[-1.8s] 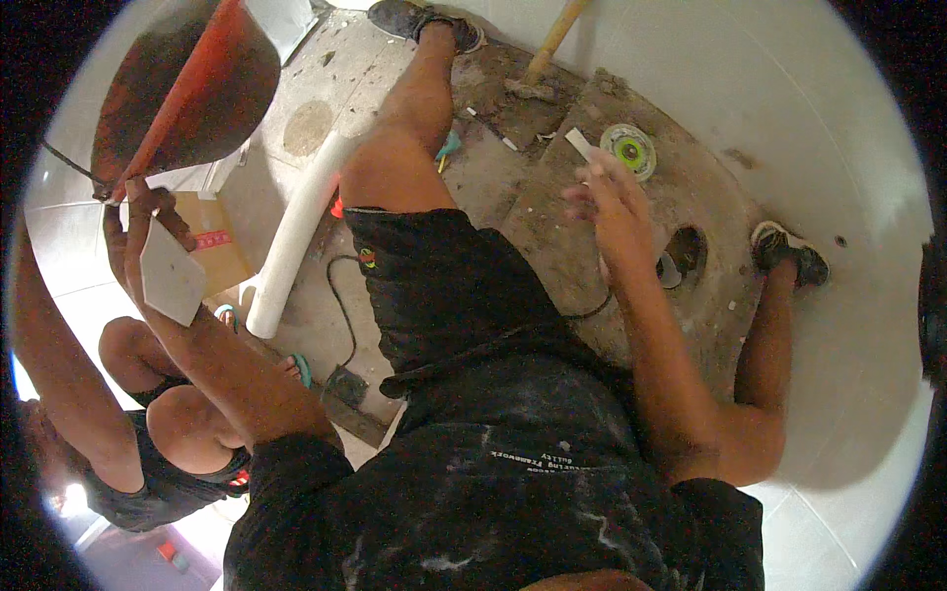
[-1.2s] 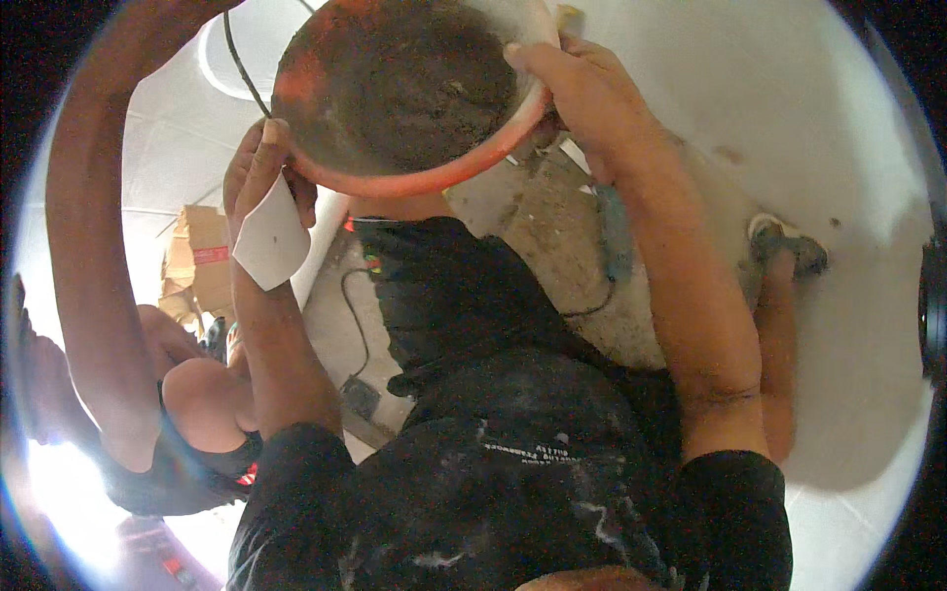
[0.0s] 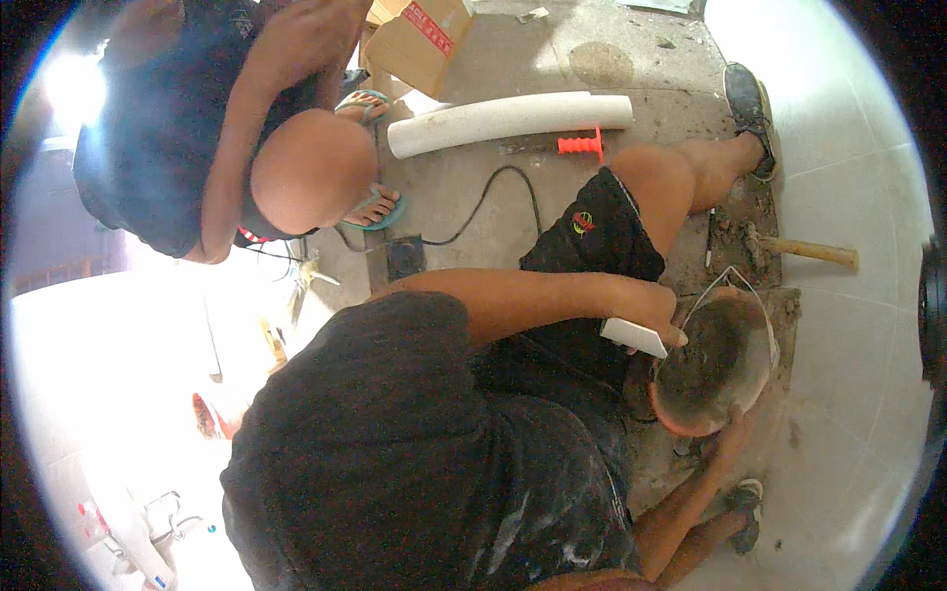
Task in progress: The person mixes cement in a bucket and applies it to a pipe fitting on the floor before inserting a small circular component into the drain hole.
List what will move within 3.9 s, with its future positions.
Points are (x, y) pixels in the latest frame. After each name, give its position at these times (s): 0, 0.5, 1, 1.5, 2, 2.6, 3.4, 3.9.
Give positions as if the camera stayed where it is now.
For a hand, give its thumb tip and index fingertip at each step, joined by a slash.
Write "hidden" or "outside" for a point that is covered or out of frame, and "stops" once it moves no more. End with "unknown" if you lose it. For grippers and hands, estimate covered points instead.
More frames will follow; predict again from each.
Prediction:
orange bucket of cement: (712, 361) (713, 354) (697, 343) stops
short white PVC pipe piece: (633, 337) (545, 150) (547, 166) (548, 184) (550, 207) hidden hidden hidden
left hand: (682, 345)/(645, 343) (551, 115)/(561, 129) (500, 154)/(492, 169) (609, 143)/(603, 122) (646, 180)/(635, 140) (734, 281)/(723, 251) (713, 247)/(703, 275) (701, 245)/(700, 279)
right hand: (737, 415)/(732, 399) (736, 397)/(740, 388) (710, 390)/(730, 379) (722, 392)/(735, 388) (728, 388)/(738, 383) (720, 404)/(717, 397) (708, 420)/(698, 405) (775, 311)/(777, 309)

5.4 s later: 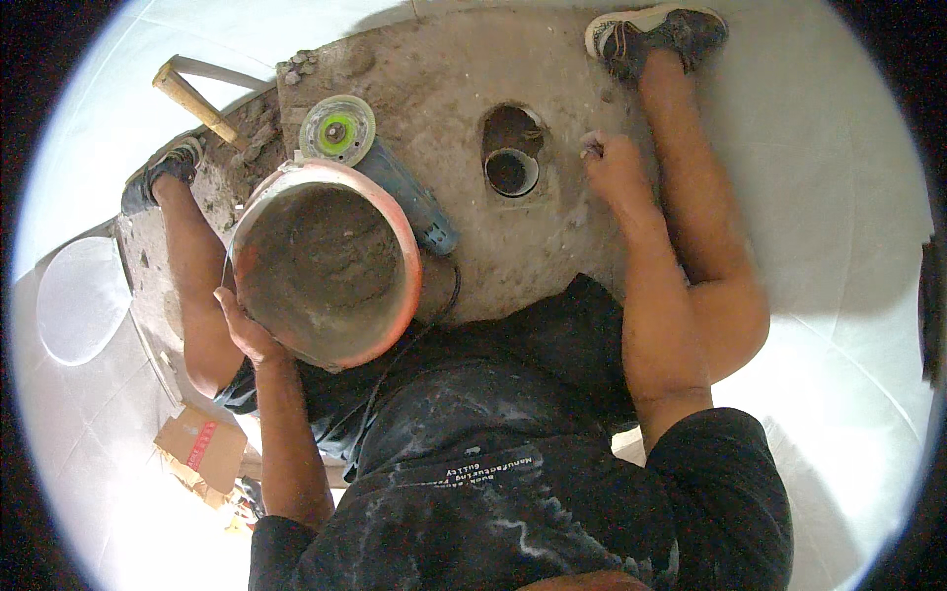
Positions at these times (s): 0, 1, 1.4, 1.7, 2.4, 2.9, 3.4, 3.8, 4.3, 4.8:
orange bucket of cement: (324, 264) (328, 263) (330, 260) (326, 262) (328, 263) (322, 273) (336, 271) (343, 265) (352, 259) (348, 256)
left hand: (217, 290)/(247, 250) (218, 293)/(250, 252) (220, 290)/(250, 253) (215, 292)/(248, 247) (218, 290)/(247, 252) (217, 295)/(241, 259) (222, 299)/(252, 262) (235, 295)/(267, 260) (244, 289)/(271, 260) (244, 282)/(276, 253)
right hand: (587, 154)/(590, 146) (445, 199)/(446, 186) (566, 142)/(566, 135) (599, 131)/(601, 130) (598, 142)/(604, 135) (566, 147)/(555, 143) (517, 185)/(523, 183) (557, 188)/(553, 183) (522, 197)/(522, 190) (541, 173)/(540, 166)

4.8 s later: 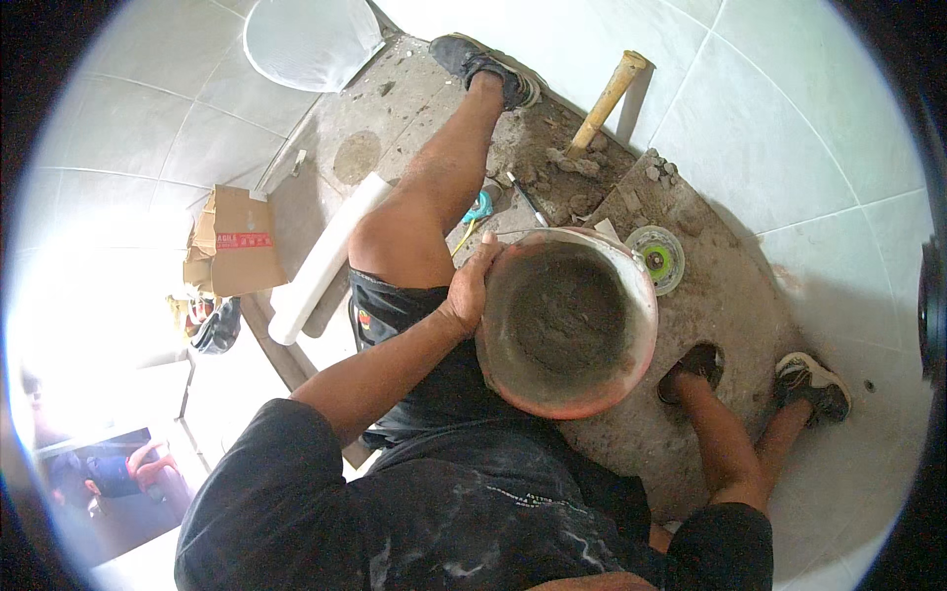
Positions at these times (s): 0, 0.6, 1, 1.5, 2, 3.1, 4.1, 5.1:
left hand: (485, 235)/(523, 250) (475, 219)/(521, 229) (467, 215)/(504, 220) unknown
right hand: (668, 387)/(670, 381) (664, 388)/(667, 382) (669, 388)/(668, 379) (752, 311)/(753, 299) (661, 364)/(663, 359) (658, 371)/(657, 371) (696, 377)/(692, 370) (680, 389)/(691, 382)

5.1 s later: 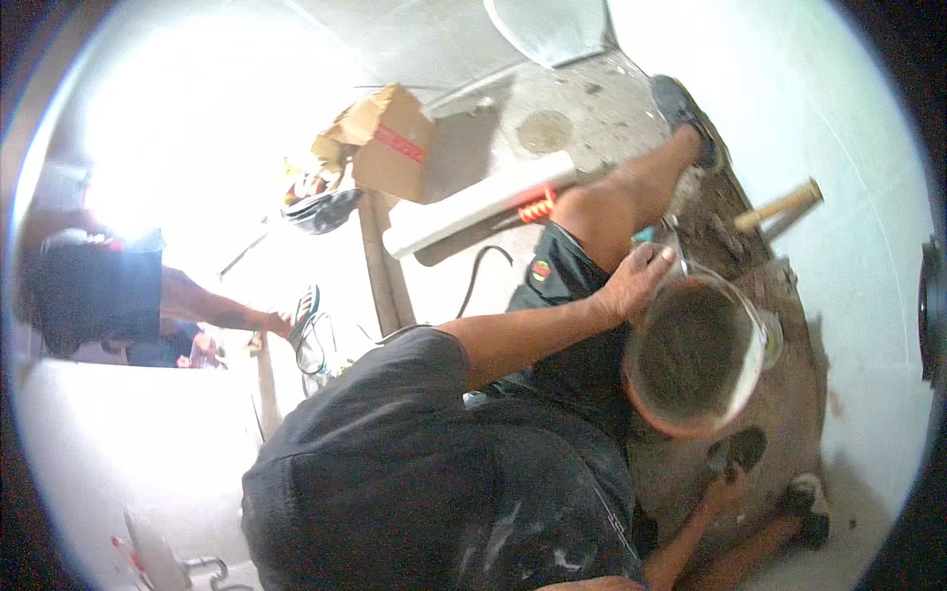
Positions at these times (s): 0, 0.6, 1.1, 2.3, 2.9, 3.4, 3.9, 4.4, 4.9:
orange bucket of cement: (694, 352) (706, 354) (706, 354) (706, 354) (706, 354) (706, 354) (706, 354) (706, 349) (713, 356)
trowel with wooden handle: hidden hidden hidden hidden (236, 148) (759, 246) (767, 383) (738, 364) (706, 378)
left hand: (669, 253)/(667, 260) (603, 311)/(611, 260) (493, 279)/(491, 285) (375, 266)/(366, 271) (202, 148)/(215, 122) (696, 272)/(701, 241) (762, 238)/(757, 218) (730, 270)/(732, 278) (741, 284)/(743, 283)
right hand: (722, 467)/(732, 465) (775, 441)/(784, 437) (785, 379)/(793, 373) (791, 375)/(797, 367) (791, 439)/(797, 432) (802, 455)/(864, 437) (760, 457)/(781, 433) (725, 412)/(740, 394) (706, 422)/(717, 401)

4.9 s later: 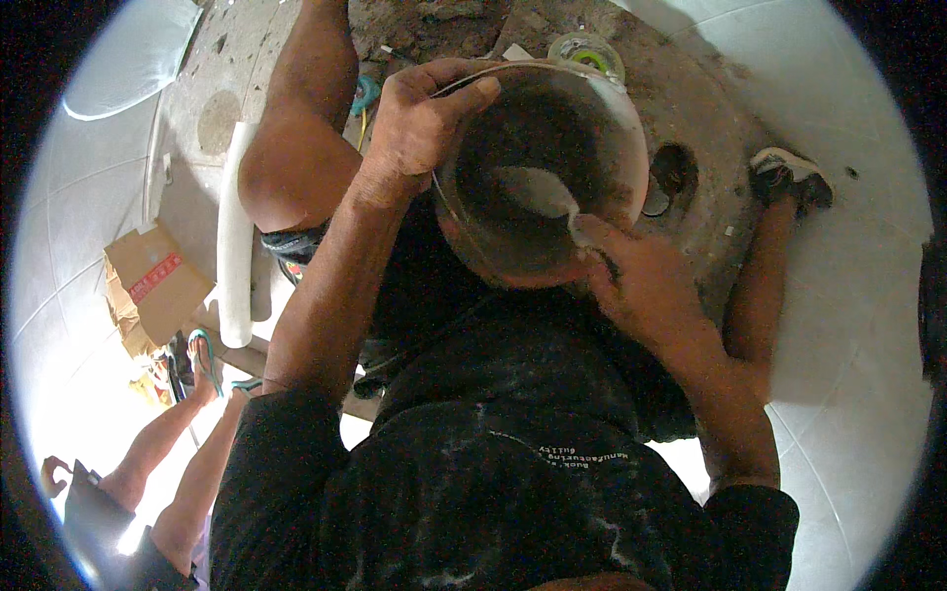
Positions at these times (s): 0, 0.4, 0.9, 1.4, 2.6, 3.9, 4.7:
orange bucket of cement: (540, 173) (543, 171) (538, 169) (545, 166) (556, 186) (564, 175) (564, 175)
trowel with wooden handle: (553, 202) (556, 205) (551, 222) (571, 185) (547, 237) (691, 218) (689, 225)
left hand: (497, 83)/(502, 74) (505, 83)/(508, 74) (508, 77)/(511, 66) (515, 72)/(517, 63) (528, 87)/(529, 76) (675, 199)/(674, 191) (679, 161)/(682, 168)
right hand: (592, 249)/(587, 213) (595, 252)/(590, 222) (593, 269)/(584, 237) (592, 249)/(587, 212) (578, 285)/(570, 258) (675, 254)/(685, 242) (670, 257)/(683, 249)

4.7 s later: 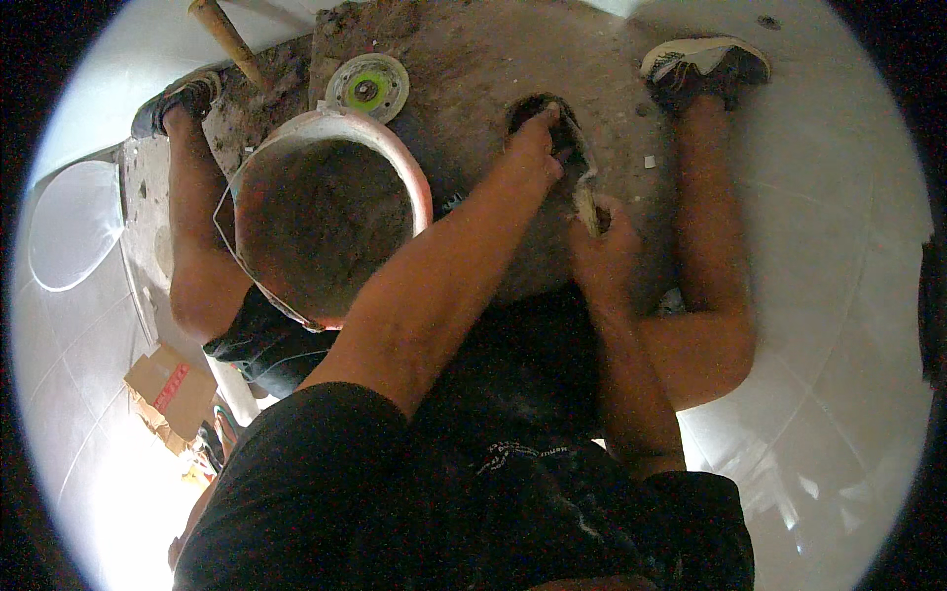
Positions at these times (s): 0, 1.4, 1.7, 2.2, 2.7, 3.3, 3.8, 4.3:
orange bucket of cement: (330, 217) (330, 217) (330, 217) (330, 217) (330, 217) (330, 217) (318, 239) (335, 227)
trowel with wooden handle: (584, 171) (613, 160) (607, 155) (607, 153) (609, 149) (606, 143) (375, 217) (372, 262)
left hand: (554, 105)/(563, 110) (542, 108)/(547, 115) (566, 131)/(555, 131) (545, 112)/(549, 114) (546, 81)/(557, 92) (362, 8)/(363, 1) (250, 152)/(259, 146) (276, 148)/(277, 148)
right hand: (575, 217)/(591, 201) (602, 214)/(620, 205) (594, 209)/(612, 199) (593, 205)/(610, 196) (595, 200)/(612, 190) (601, 204)/(618, 189) (436, 273)/(425, 227) (409, 284)/(411, 266)

